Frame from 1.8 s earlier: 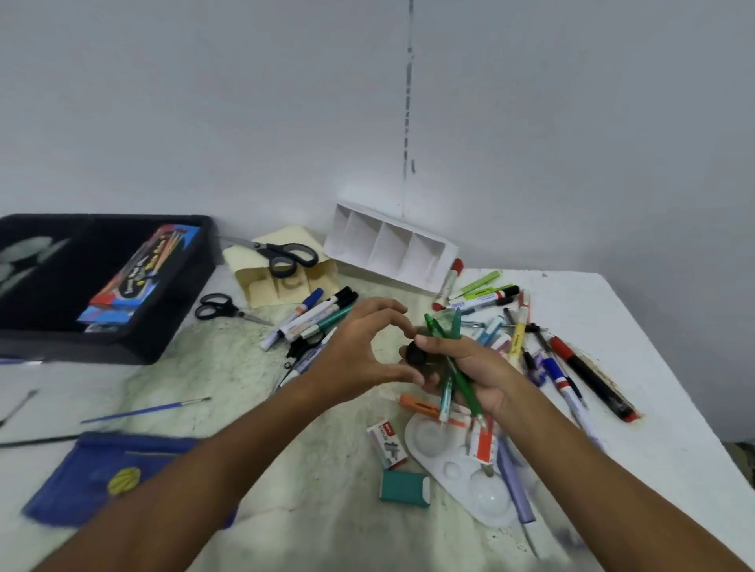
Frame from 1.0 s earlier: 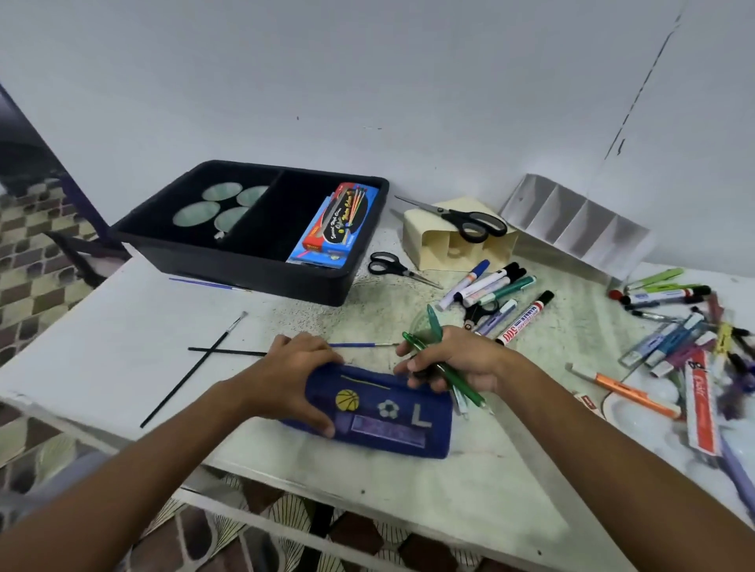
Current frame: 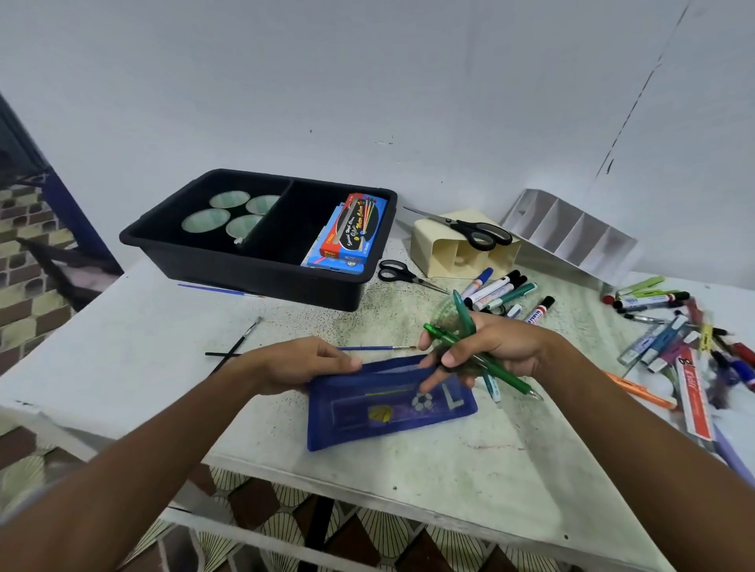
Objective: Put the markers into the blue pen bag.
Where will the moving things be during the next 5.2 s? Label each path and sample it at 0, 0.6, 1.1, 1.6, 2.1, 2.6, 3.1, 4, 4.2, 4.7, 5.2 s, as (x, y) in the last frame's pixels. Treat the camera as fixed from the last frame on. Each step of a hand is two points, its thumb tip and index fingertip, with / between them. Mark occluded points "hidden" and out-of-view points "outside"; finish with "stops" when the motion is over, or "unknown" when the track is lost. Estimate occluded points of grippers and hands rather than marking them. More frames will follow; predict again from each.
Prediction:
blue mesh pen bag: (389, 403) (399, 389) (401, 394) (402, 395) (409, 401) (425, 389) (447, 400) (689, 334) stops
bunch of green pens: (477, 354) (413, 315) (380, 328) (391, 352) (391, 389) hidden hidden hidden hidden hidden hidden
flat red and white pack: (692, 395) (692, 395) (692, 395) (692, 395) (692, 395) (692, 395) (692, 395) (692, 395) (692, 395) (661, 374) (635, 343)
slim purple pen: hidden hidden hidden hidden hidden hidden hidden hidden (709, 393) outside (683, 363)
left hand: (360, 365)/(362, 378) (367, 406)/(381, 344) (362, 409)/(374, 361) (361, 409)/(384, 349) (362, 410)/(380, 343) (358, 355)/(359, 338) (388, 352)/(391, 337) (692, 394)/(689, 365) (659, 383)/(660, 356) (682, 381)/(635, 353) (622, 351)/(625, 341)
right hand: (443, 365)/(420, 350) (375, 313)/(369, 288) (362, 354)/(354, 339) (393, 394)/(384, 371) (394, 359)/(381, 354) (437, 363)/(443, 343) (456, 361)/(462, 344) (718, 403)/(702, 381) (711, 395)/(702, 389) (754, 314)/(747, 315) (681, 401)/(677, 383)

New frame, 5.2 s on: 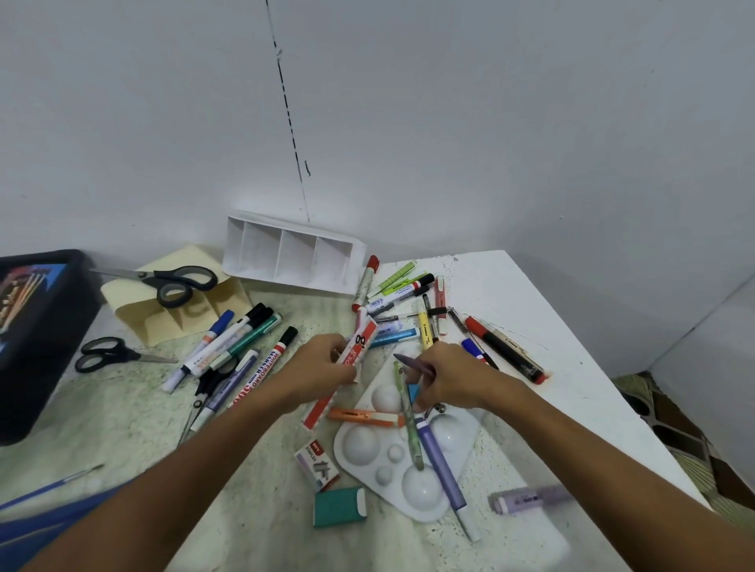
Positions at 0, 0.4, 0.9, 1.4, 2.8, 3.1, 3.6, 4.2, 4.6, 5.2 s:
blue mesh pen bag: (47, 533) (47, 533) (47, 533) (47, 533) (47, 533) (47, 533) (47, 533) outside outside outside
flat red and white pack: (341, 373) (365, 346) (383, 344) (365, 341) (308, 346) (306, 353) (230, 380) (80, 529) (51, 538) outside
slim purple pen: (413, 364) (480, 346) (458, 349) (474, 331) (372, 370) (348, 377) (280, 379) (138, 476) (121, 485) (5, 497)
blue and metal drawing compass: (432, 413) (432, 413) (446, 386) (451, 382) (346, 354) (293, 332) (133, 440) outside outside outside
left hand: (355, 373)/(357, 361) (370, 360)/(380, 354) (394, 361)/(398, 353) (385, 349)/(386, 344) (315, 295)/(336, 317) (283, 288)/(306, 300) (205, 341)/(230, 334) outside outside outside
right hand: (414, 410)/(412, 388) (458, 340)/(444, 322) (448, 374)/(452, 361) (466, 369)/(478, 361) (341, 342)/(336, 341) (317, 316)/(330, 339) (248, 352)/(251, 360) (84, 491)/(91, 479) (62, 492)/(73, 481) outside

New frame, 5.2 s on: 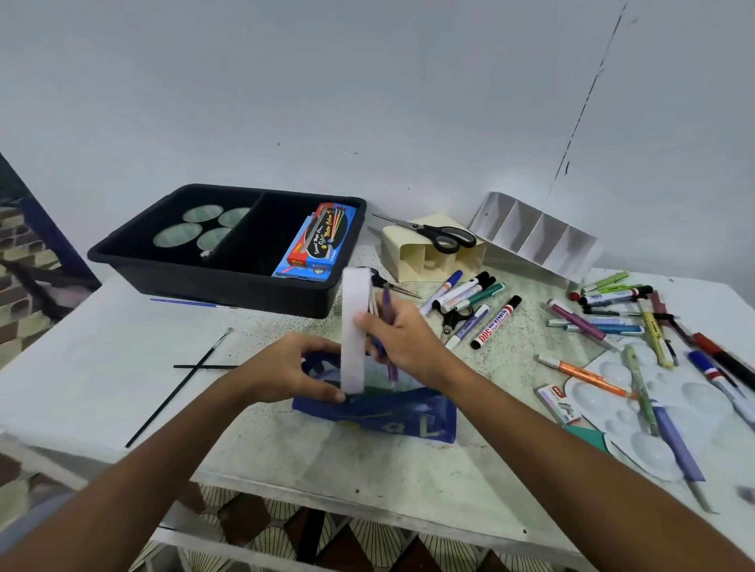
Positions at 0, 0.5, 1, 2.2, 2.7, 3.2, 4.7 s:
blue mesh pen bag: (375, 405) (375, 404) (374, 401) (387, 381) stops
flat red and white pack: (354, 330) (343, 392) (361, 391) stops
slim purple pen: (389, 336) (358, 376) hidden hidden hidden hidden hidden
blue and metal drawing compass: (376, 330) (355, 372) hidden hidden hidden hidden hidden
pale green pen: (641, 389) (641, 389) (641, 389) (641, 389) (642, 354) (651, 347) (752, 335)
pink marker: (582, 323) (582, 323) (582, 323) (582, 323) (582, 323) (582, 323) (553, 309)
yellow marker: (655, 334) (655, 334) (655, 334) (655, 334) (655, 334) (655, 334) (660, 357)
left hand: (341, 398)/(353, 359) (336, 402)/(346, 349) (337, 399)/(347, 348) (471, 355)/(471, 332) (608, 401)/(612, 351) (604, 400)/(612, 354) (627, 354)/(619, 312)
right hand: (358, 315)/(364, 331) (364, 395)/(379, 392) (375, 373)/(354, 359) (526, 339)/(519, 332) (619, 357)/(636, 363) (638, 348)/(642, 360) (724, 354)/(738, 357)

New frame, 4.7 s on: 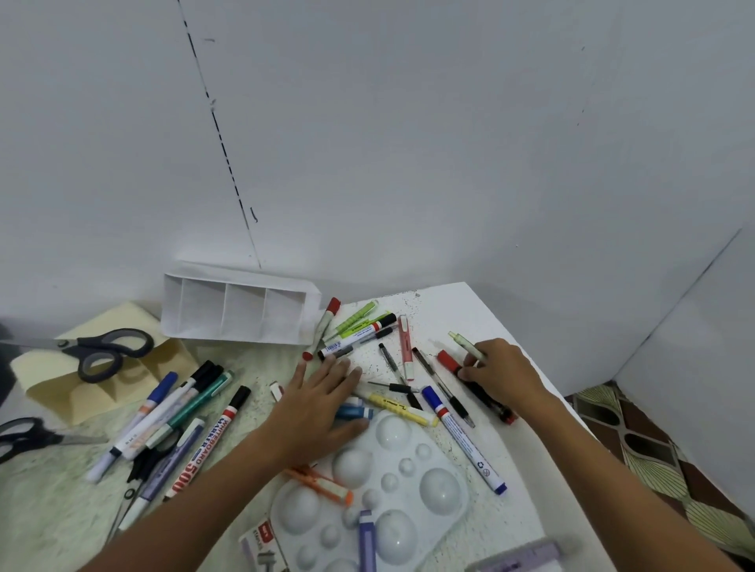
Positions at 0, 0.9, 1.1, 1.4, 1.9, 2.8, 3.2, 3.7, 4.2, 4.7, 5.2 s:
pale green pen: (470, 348) (284, 407) (194, 488) (197, 484) (175, 461) outside outside outside outside outside hidden
white paint palette: (372, 495) (359, 522) stops
orange marker: (319, 484) (303, 481) stops
pink marker: (278, 393) (265, 434) stops
light blue marker: (350, 412) (310, 425) stops
yellow marker: (398, 408) (385, 399) stops
black-capped 500 whiteboard marker: (208, 446) (208, 446) (198, 450) (208, 453) (197, 461) (93, 532) stops
teal marker: (191, 408) (191, 408) (191, 406) (192, 424) stops
lavender marker: (163, 472) (164, 461) (164, 463) (159, 471) (143, 496) (98, 530) stops
bunch of white markers: (153, 415) (167, 400) (154, 410) (132, 421) (113, 435) (105, 442) stops
left hand: (366, 417)/(359, 361) (177, 485)/(164, 415) (144, 507)/(130, 432) (104, 510)/(89, 442) (95, 520)/(108, 477) outside outside outside outside outside outside
right hand: (459, 371)/(468, 371) (302, 397)/(284, 377) (226, 453)/(177, 442) (217, 456)/(196, 457) (204, 444)/(173, 439) outside outside outside outside outside outside/(14, 539)

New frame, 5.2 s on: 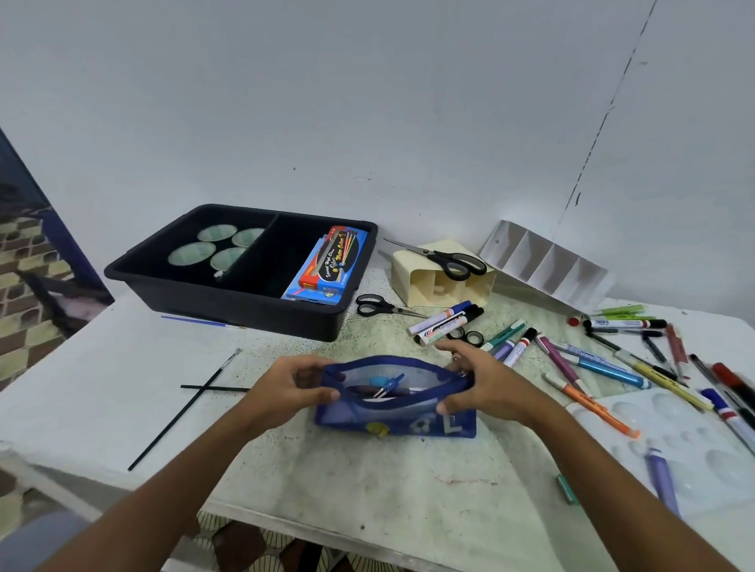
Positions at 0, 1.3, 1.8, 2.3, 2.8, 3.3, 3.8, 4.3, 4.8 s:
left hand: (333, 397)/(340, 372) (480, 373)/(469, 377) (485, 377)/(467, 383) (467, 373)/(475, 373) (467, 388)/(466, 382) (460, 408)/(464, 390) (467, 382)/(460, 385) (458, 375)/(447, 380) (451, 363)/(448, 363)
right hand: (434, 409)/(431, 347) (456, 388)/(452, 377) (456, 393)/(455, 380) (455, 395)/(457, 386) (454, 399)/(457, 390) (455, 402)/(456, 394) (458, 400)/(460, 395) (453, 401)/(459, 399) (463, 392)/(464, 386)

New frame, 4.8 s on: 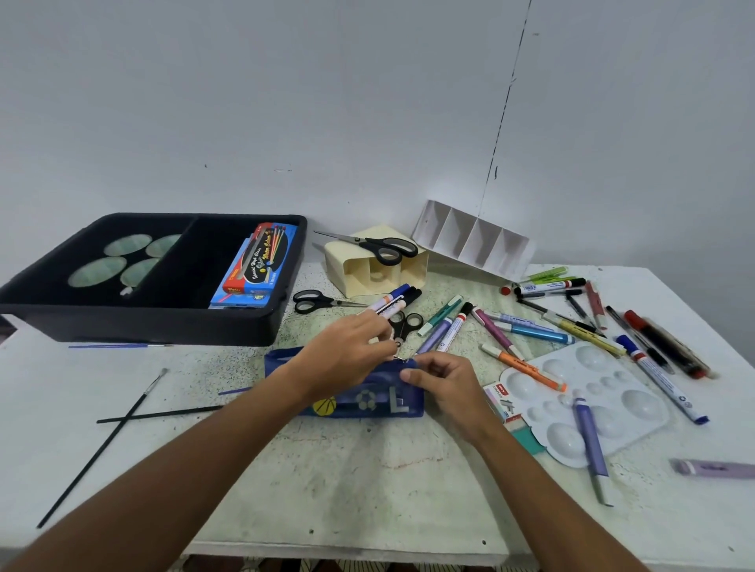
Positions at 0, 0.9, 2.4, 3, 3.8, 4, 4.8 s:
blue mesh pen bag: (344, 387) (342, 384) (340, 384) (363, 372) (302, 301) (291, 297) (239, 263)
left hand: (386, 349)/(383, 351) (395, 377)/(391, 356) (385, 358)/(373, 361) (289, 357)/(281, 353) (306, 312)/(239, 264) (291, 309)/(251, 257) (224, 260)/(228, 230)
right hand: (401, 376)/(402, 370) (401, 371)/(402, 362) (404, 369)/(404, 362) (414, 355)/(424, 353) (339, 319)/(354, 312) (327, 307)/(329, 277) (238, 276)/(252, 235)

